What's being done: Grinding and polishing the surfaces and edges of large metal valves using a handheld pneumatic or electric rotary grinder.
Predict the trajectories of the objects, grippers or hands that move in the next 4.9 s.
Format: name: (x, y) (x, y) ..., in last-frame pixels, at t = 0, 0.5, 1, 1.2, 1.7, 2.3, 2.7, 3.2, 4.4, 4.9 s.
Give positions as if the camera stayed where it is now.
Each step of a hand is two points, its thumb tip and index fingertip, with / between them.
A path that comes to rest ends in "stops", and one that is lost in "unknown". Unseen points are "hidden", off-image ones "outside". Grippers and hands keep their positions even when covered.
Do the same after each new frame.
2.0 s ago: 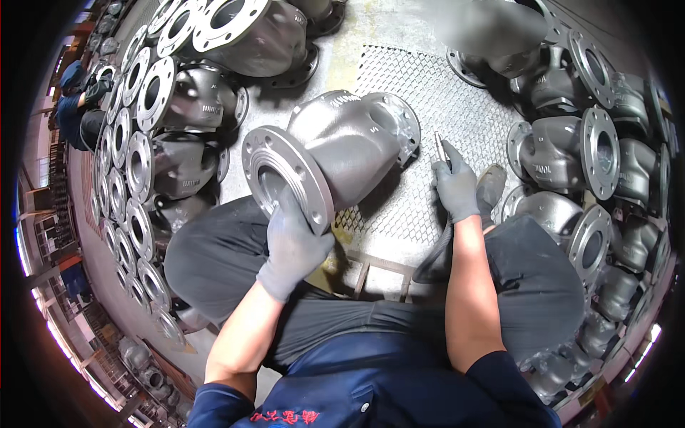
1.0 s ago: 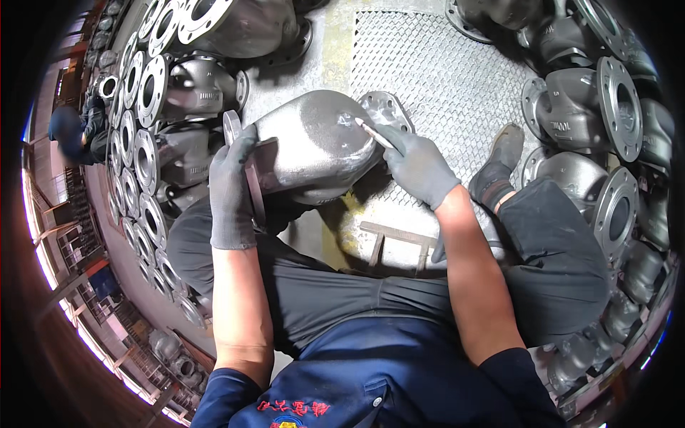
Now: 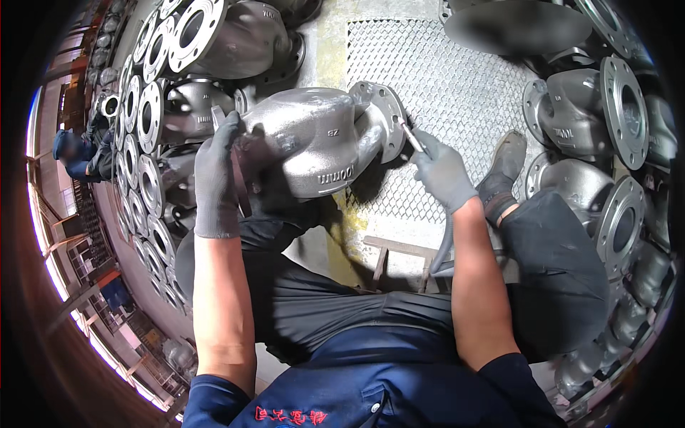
handheld rotary grinder with pink tip: (414, 141) (401, 150) (402, 145) (402, 148) (393, 132) (326, 146) (296, 154) (294, 166) (387, 152) (459, 148)
flanged cast metal valve body: (308, 141) (306, 142) (301, 142) (300, 140) (295, 142) (292, 142) (294, 140) (298, 135) (306, 133) (297, 140)
left hand: (231, 119)/(240, 118) (226, 115)/(240, 126) (219, 118)/(240, 135) (208, 119)/(233, 133) (216, 120)/(224, 137) (246, 136)/(236, 128) (246, 142)/(241, 132) (254, 140)/(243, 132) (246, 114)/(226, 104) (329, 172)/(288, 118)
right hand: (419, 153)/(417, 133) (404, 161)/(398, 139) (401, 157)/(398, 134) (403, 162)/(401, 141) (395, 151)/(393, 124) (340, 161)/(332, 131) (309, 171)/(297, 140) (315, 188)/(300, 151) (391, 163)/(380, 144) (457, 163)/(455, 139)

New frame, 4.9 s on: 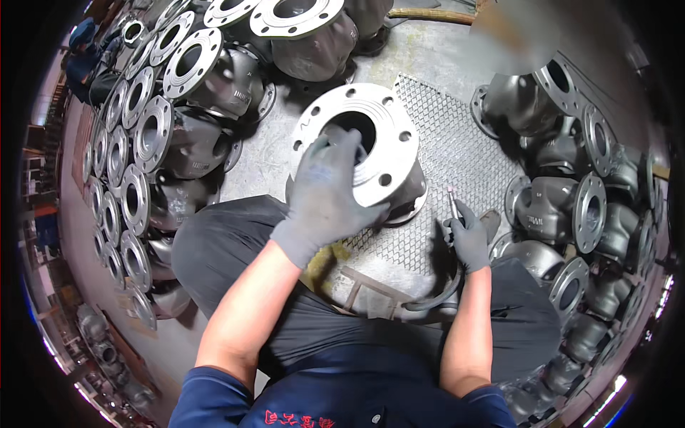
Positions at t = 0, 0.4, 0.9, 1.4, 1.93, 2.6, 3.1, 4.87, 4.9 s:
handheld rotary grinder with pink tip: (455, 211) (478, 222) (490, 214) (499, 225) (500, 223) (495, 198) (484, 207) (501, 228) (514, 233)
flanged cast metal valve body: (362, 160) (404, 196) (404, 195) (396, 182) (393, 190) (347, 183) (312, 155) (275, 99) (275, 99)
left hand: (376, 198)/(365, 139) (406, 243)/(404, 229) (409, 244)/(411, 220) (396, 238)/(400, 203) (424, 234)/(452, 216) (402, 239)/(387, 218) (278, 96)/(271, 114) (332, 104)/(312, 84) (378, 118)/(362, 91)
right hand: (451, 222)/(452, 203) (475, 233)/(478, 211) (485, 229)/(492, 207) (494, 244)/(503, 215) (491, 238)/(501, 212) (487, 215)/(496, 190) (478, 220)/(484, 197) (493, 250)/(501, 219) (503, 254)/(511, 223)

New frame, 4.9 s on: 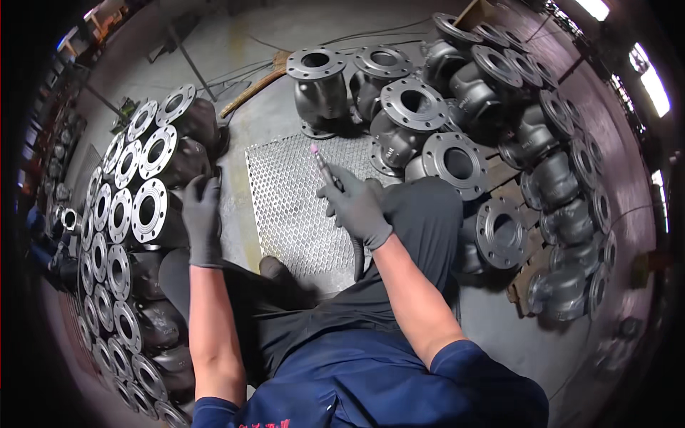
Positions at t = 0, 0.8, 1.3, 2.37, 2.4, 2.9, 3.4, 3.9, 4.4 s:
handheld rotary grinder with pink tip: (325, 171) (417, 121) (393, 135) (402, 148) (403, 147) (404, 143) (401, 147) (352, 151) (292, 171)
flanged cast metal valve body: (439, 169) (439, 169) (446, 180) (391, 195) (388, 194) (378, 198) (332, 238) (291, 224) (267, 205)
left hand: (213, 182)/(202, 176) (322, 109)/(311, 101) (432, 193)/(455, 174) (371, 221)/(375, 211) (366, 220)/(368, 212) (359, 227)/(363, 209) (292, 231)/(297, 234) (244, 236)/(241, 240) (297, 228)/(266, 196)
right hand: (325, 188)/(324, 168) (410, 135)/(401, 130) (388, 147)/(383, 146) (399, 165)/(399, 159) (400, 163)/(400, 157) (403, 163)/(403, 150) (403, 170)/(403, 159) (348, 172)/(346, 149) (286, 191)/(291, 179)

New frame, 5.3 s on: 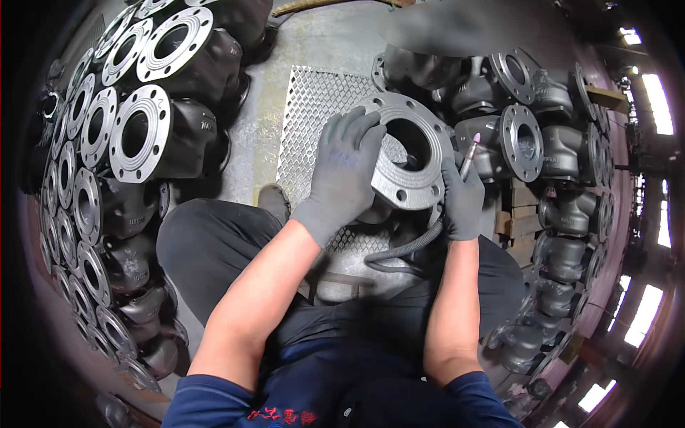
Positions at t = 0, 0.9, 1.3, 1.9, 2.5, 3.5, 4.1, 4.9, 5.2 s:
handheld rotary grinder with pink tip: (468, 162) (415, 179) (373, 177) (374, 184) (273, 206) (276, 210) (279, 210) (356, 157) (343, 146)
flanged cast metal valve body: (394, 160) (350, 175) (330, 177) (291, 184) (281, 183) (282, 182) (283, 182) (277, 159) (276, 152)
left hand: (367, 166)/(381, 130) (271, 159)/(281, 131) (304, 194)/(291, 159) (236, 203)/(234, 184) (225, 197)/(210, 176) (234, 193)/(211, 174) (235, 195)/(212, 175) (250, 113)/(229, 115) (261, 116)/(228, 118)
right hand: (447, 162)/(450, 161) (391, 189)/(393, 169) (355, 197)/(373, 164) (368, 200)/(364, 177) (291, 223)/(269, 190) (295, 228)/(279, 193) (290, 245)/(281, 236) (361, 173)/(354, 147) (358, 157)/(342, 140)

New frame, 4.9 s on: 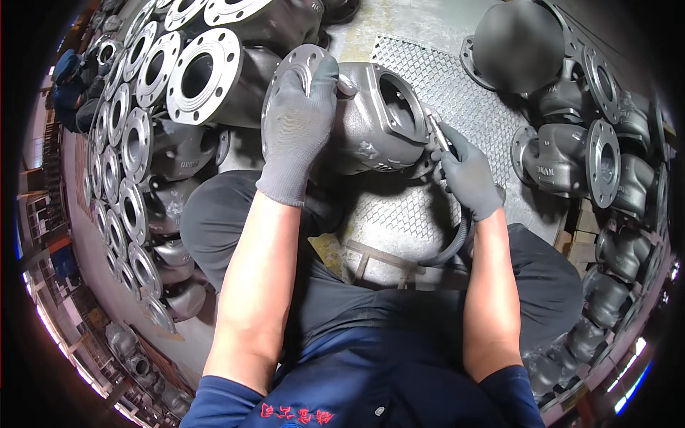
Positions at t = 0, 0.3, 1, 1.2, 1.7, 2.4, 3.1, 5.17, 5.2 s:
handheld rotary grinder with pink tip: (439, 136) (426, 121) (450, 134) (446, 137) (455, 157) (467, 166) (451, 187) (453, 179) (454, 182)
flanged cast metal valve body: (355, 120) (355, 111) (355, 118) (347, 122) (352, 133) (387, 107) (369, 170) (370, 142) (372, 142)
left hand: (332, 64)/(306, 66) (344, 69)/(304, 69) (286, 100)/(273, 89) (257, 105)/(262, 106) (268, 133)/(263, 122) (356, 142)/(320, 66) (321, 172)/(311, 125) (338, 106)/(303, 80) (334, 108)/(300, 78)
right hand: (441, 154)/(438, 124) (440, 135)/(425, 114) (454, 152)/(448, 130) (452, 153)/(446, 131) (458, 174)/(453, 149) (466, 183)/(468, 157) (450, 203)/(452, 177) stops

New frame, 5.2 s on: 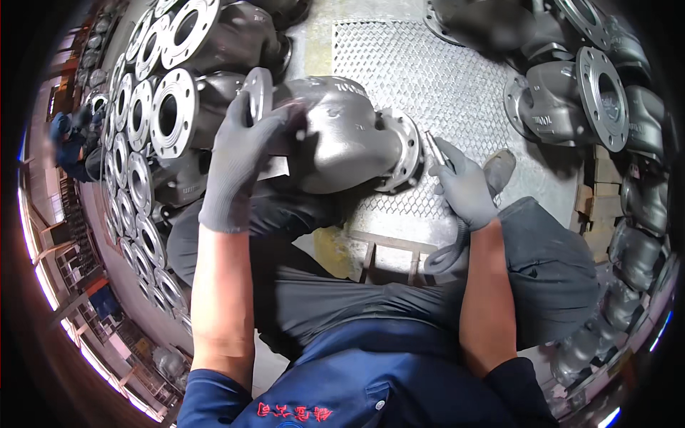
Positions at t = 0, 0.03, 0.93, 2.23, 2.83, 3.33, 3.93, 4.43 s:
handheld rotary grinder with pink tip: (437, 151) (440, 153) (407, 157) (391, 152) (384, 159) (382, 160) (401, 150) (393, 147)
left hand: (282, 111)/(256, 94) (279, 114)/(252, 93) (249, 129)/(242, 118) (234, 119)/(240, 119) (233, 116)/(239, 115) (231, 119)/(239, 115) (234, 124)/(238, 116) (245, 139)/(239, 120)
right hand: (438, 169)/(436, 141) (441, 172)/(439, 145) (406, 170)/(408, 143) (390, 170)/(394, 141) (378, 173)/(390, 143) (379, 178)/(390, 146) (399, 159)/(391, 159) (388, 163)/(390, 139)

